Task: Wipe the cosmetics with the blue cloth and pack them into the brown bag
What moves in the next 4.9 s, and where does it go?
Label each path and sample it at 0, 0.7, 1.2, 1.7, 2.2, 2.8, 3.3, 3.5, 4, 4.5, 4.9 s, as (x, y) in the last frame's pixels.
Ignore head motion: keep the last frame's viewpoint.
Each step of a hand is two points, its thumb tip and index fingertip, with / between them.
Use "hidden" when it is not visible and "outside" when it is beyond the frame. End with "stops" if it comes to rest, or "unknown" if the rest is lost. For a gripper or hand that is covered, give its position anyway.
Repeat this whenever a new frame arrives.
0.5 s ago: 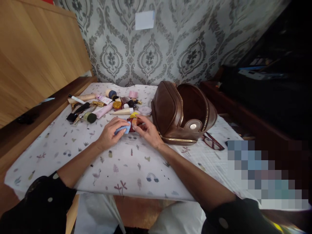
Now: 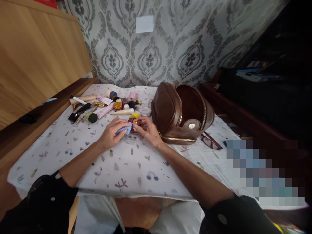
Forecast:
left hand: (126, 129)/(131, 126) (126, 127)/(130, 125) (126, 129)/(131, 126) (127, 128)/(131, 125) (128, 130)/(132, 128) (124, 124)/(126, 121) (125, 124)/(127, 121) (126, 126)/(129, 123) (129, 129)/(132, 127) (127, 126)/(128, 123) (128, 129)/(132, 126)

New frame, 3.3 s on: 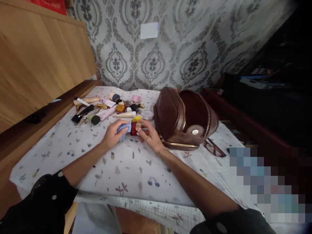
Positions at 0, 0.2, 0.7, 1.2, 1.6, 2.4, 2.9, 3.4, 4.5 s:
left hand: (128, 127)/(130, 124) (129, 129)/(131, 126) (131, 132)/(134, 131) (129, 129)/(131, 126) (130, 132)/(134, 129) (127, 126)/(129, 126) (126, 124)/(127, 122) (127, 124)/(130, 121) (126, 124)/(126, 120)
right hand: (136, 128)/(138, 121) (136, 129)/(137, 122) (138, 126)/(140, 123) (135, 128)/(140, 125) (136, 125)/(139, 130) (139, 125)/(137, 123) (134, 132)/(136, 121) (134, 133)/(136, 120) (131, 135)/(138, 125)

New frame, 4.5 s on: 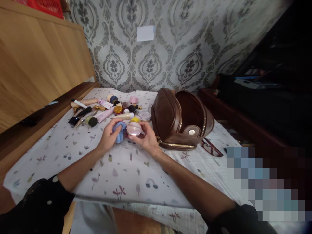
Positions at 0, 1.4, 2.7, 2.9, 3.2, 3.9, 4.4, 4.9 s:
blue cloth: (119, 131) (121, 128) (158, 110) (158, 111) (158, 111) (157, 110) (155, 116) (155, 117)
red jar with rose-gold lid: (134, 130) (137, 130) (168, 104) (169, 105) (169, 105) (171, 107) stops
red-framed eyeglasses: (212, 148) (212, 148) (212, 148) (212, 148) (212, 148) (212, 148) (209, 138) (217, 132)
left hand: (123, 125)/(123, 121) (135, 114)/(133, 113) (160, 110)/(164, 109) (161, 111)/(165, 109) (161, 111)/(165, 109) (162, 111)/(167, 108) (164, 112)/(168, 107) (163, 112)/(170, 107)
right hand: (128, 137)/(135, 127) (128, 143)/(135, 117) (165, 100)/(169, 99) unknown

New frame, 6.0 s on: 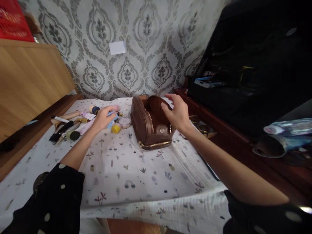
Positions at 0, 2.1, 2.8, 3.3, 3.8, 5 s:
blue cloth: (112, 120) (112, 151) (107, 134) (105, 136) (105, 137) hidden
left hand: (115, 114)/(118, 110) (124, 136)/(122, 143) (107, 134)/(107, 136) stops
right hand: (162, 104)/(162, 97) (118, 124)/(118, 120) unknown

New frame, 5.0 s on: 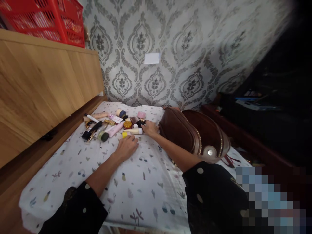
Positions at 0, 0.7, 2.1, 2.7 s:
right hand: (142, 125)/(144, 124) (135, 124)/(139, 122) (136, 114)/(134, 111) (139, 116)/(141, 113)

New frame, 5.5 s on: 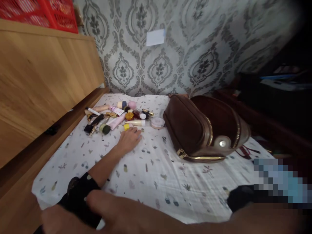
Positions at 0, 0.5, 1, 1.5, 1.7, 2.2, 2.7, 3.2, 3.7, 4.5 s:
black bottle with gold trim: (147, 113) (147, 113) (146, 112) (144, 112) (143, 109) (147, 124) (146, 132) stops

